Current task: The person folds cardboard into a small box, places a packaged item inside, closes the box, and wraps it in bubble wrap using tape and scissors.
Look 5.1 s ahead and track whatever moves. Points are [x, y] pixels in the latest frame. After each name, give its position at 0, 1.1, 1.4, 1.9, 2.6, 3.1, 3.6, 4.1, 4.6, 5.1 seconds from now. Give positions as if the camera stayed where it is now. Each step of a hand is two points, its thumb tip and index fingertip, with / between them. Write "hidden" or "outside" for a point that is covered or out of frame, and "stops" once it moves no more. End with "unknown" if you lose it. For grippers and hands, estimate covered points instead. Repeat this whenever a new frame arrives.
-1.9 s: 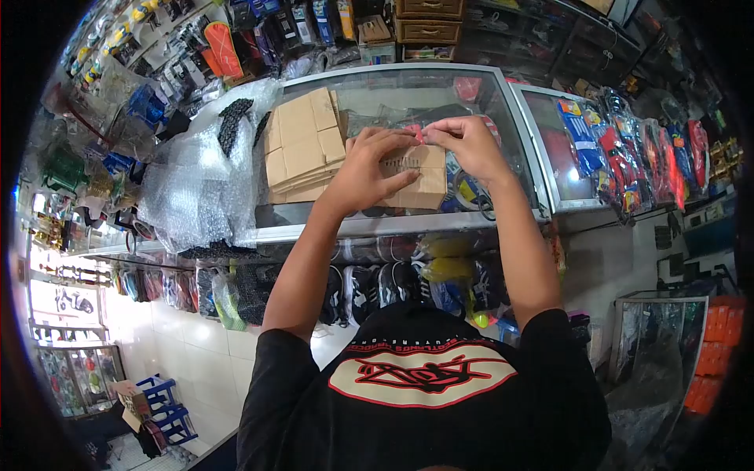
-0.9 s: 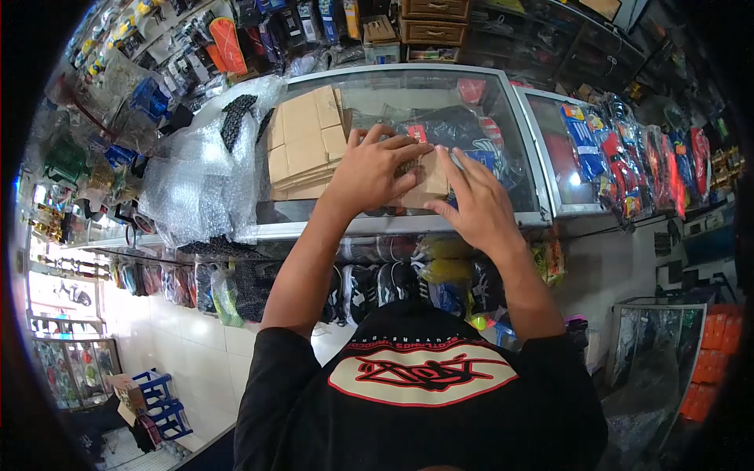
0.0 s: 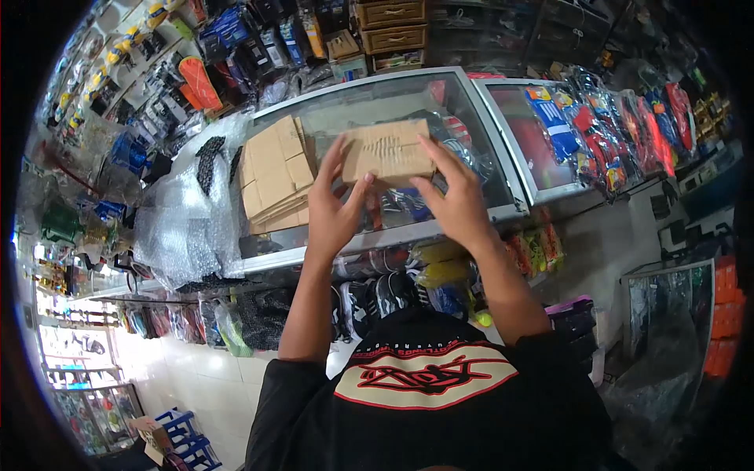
small cardboard box: [386, 153] [476, 137] stops
clear bubble wrap sheet: hidden hidden hidden [167, 227] [173, 225] [237, 174] [379, 161] [397, 153] [376, 164] [373, 168]
left hand: [369, 173]/[342, 135] [383, 199]/[373, 166] [256, 254]/[246, 243] [183, 255]/[165, 245] [190, 248]/[168, 237] [210, 213]/[194, 191] [334, 170]/[330, 150] [322, 179]/[331, 152] [363, 214]/[355, 187] [442, 223]/[447, 207]
right hand: [415, 181]/[423, 135] [476, 163]/[500, 131] [288, 248]/[279, 223] [196, 227]/[188, 203] [188, 220]/[172, 215] [261, 183]/[251, 172] [392, 119]/[388, 107] [383, 227]/[378, 218] [371, 251]/[368, 237] [455, 227]/[463, 198]

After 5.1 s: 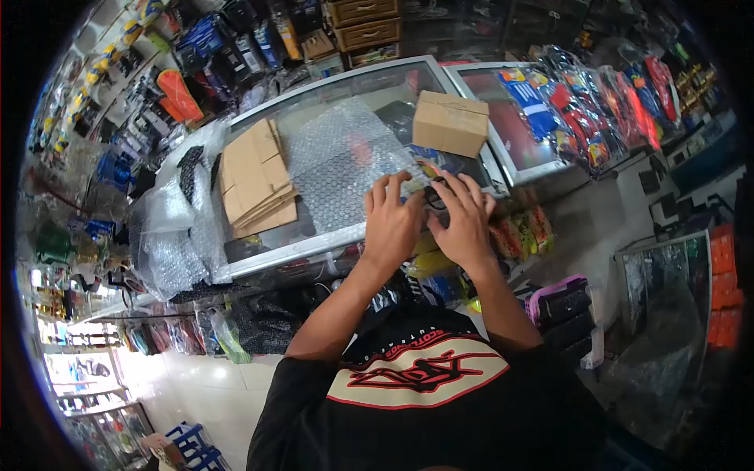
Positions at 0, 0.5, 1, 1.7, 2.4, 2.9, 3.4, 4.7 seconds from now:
small cardboard box: [450, 124] [450, 124] [450, 124] [450, 124] [453, 122] [432, 115] [358, 158] [360, 161]
clear bubble wrap sheet: [348, 162] [348, 162] [348, 162] [348, 153] [338, 138] stops
black-handled scissors: [434, 193] [459, 185] [463, 171] [471, 179] stops
roll of clear tape: [422, 177] [439, 174] [455, 178] stops
left hand: [418, 210]/[422, 194] [443, 200]/[449, 190] [425, 210]/[411, 175] [370, 190]/[351, 154] [436, 123]/[426, 90] [421, 117]/[413, 95] [345, 172]/[331, 150] [308, 176]/[315, 153]
right hand: [433, 214]/[437, 184] [464, 204]/[465, 182] [474, 198]/[479, 175] [376, 188]/[371, 160] [479, 132]/[498, 100] [460, 121]/[458, 100] [384, 162]/[379, 137] [377, 194]/[383, 122]

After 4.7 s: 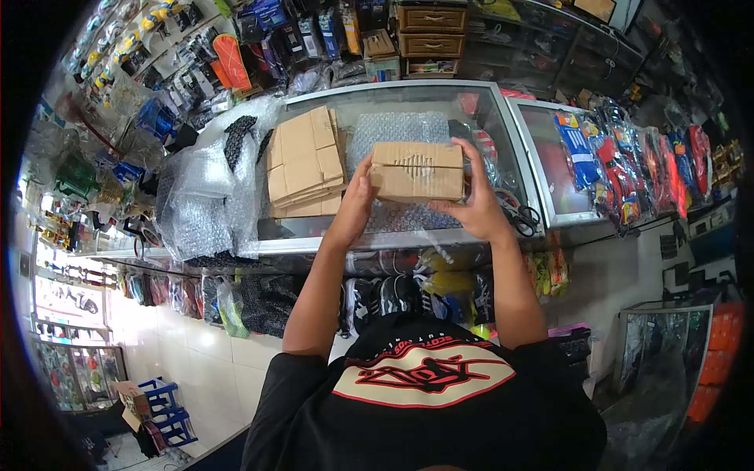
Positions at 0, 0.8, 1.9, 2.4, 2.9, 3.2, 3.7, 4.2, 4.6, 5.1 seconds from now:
small cardboard box: [416, 172] [411, 197] [411, 195] [405, 200] [407, 197] [408, 198] [408, 189] [406, 191] [404, 190] [404, 205]
clear bubble wrap sheet: [402, 135] [402, 135] [402, 135] [401, 152] [398, 154] [398, 151] [405, 148] [406, 149] [400, 152] [403, 199]
left hand: [367, 175]/[375, 153] [389, 209]/[400, 184] [396, 218]/[410, 184] [379, 243]/[377, 229] [416, 263]/[426, 247] [410, 247]/[413, 234] [410, 223]/[402, 203] [400, 230]/[414, 197] [381, 220]/[384, 176] [384, 200]/[384, 179]
right hand: [429, 208]/[451, 141] [422, 228]/[441, 164] [420, 226]/[417, 186] [422, 227]/[419, 189] [422, 228]/[417, 189] [423, 225]/[419, 188] [419, 221]/[422, 179] [424, 189]/[428, 158] [419, 192]/[415, 167] [430, 234]/[424, 180]

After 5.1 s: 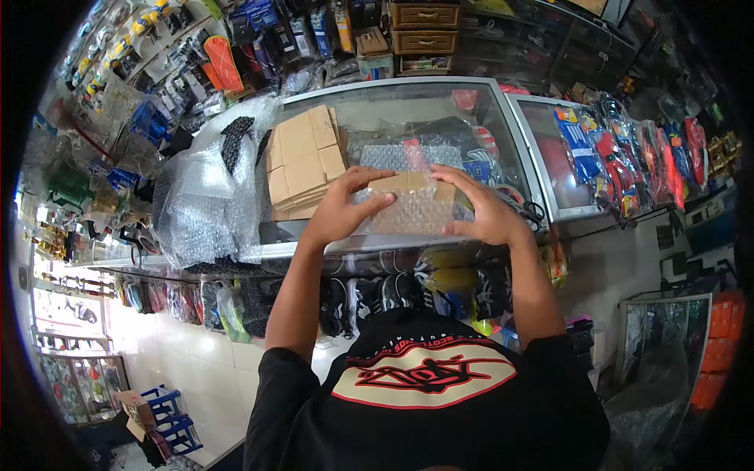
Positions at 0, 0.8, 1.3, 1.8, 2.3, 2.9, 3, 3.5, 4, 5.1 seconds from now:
small cardboard box: [411, 204] [413, 200] [414, 209] [415, 209] [413, 200] [410, 197] [408, 197] [408, 197] [410, 187] [413, 206]
left hand: [392, 200]/[390, 179] [397, 181]/[398, 167] [395, 185]/[396, 169] [396, 187]/[396, 175] [397, 186]/[404, 158] [397, 218]/[403, 196] [396, 224]/[402, 205] [397, 224]/[402, 207] [400, 211]/[403, 197] [482, 275]/[492, 267]
right hand: [440, 233]/[432, 179] [454, 157]/[445, 149] [430, 170]/[428, 158] [429, 174]/[426, 165] [429, 166]/[430, 162] [430, 193]/[429, 177] [427, 210]/[428, 185] [432, 230]/[434, 205] [427, 213]/[423, 194] [504, 247]/[506, 241]

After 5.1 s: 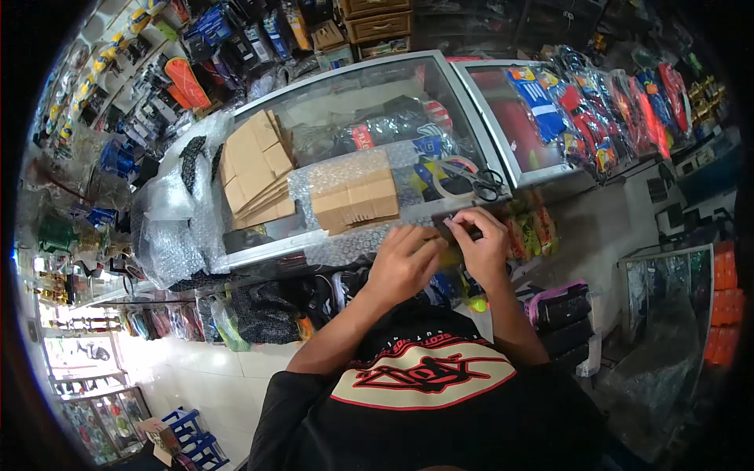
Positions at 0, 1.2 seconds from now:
roll of clear tape: [456, 178] [468, 166]
left hand: [435, 255]/[442, 245] [448, 199]/[444, 195]
right hand: [457, 221]/[458, 215] [468, 191]/[477, 182]

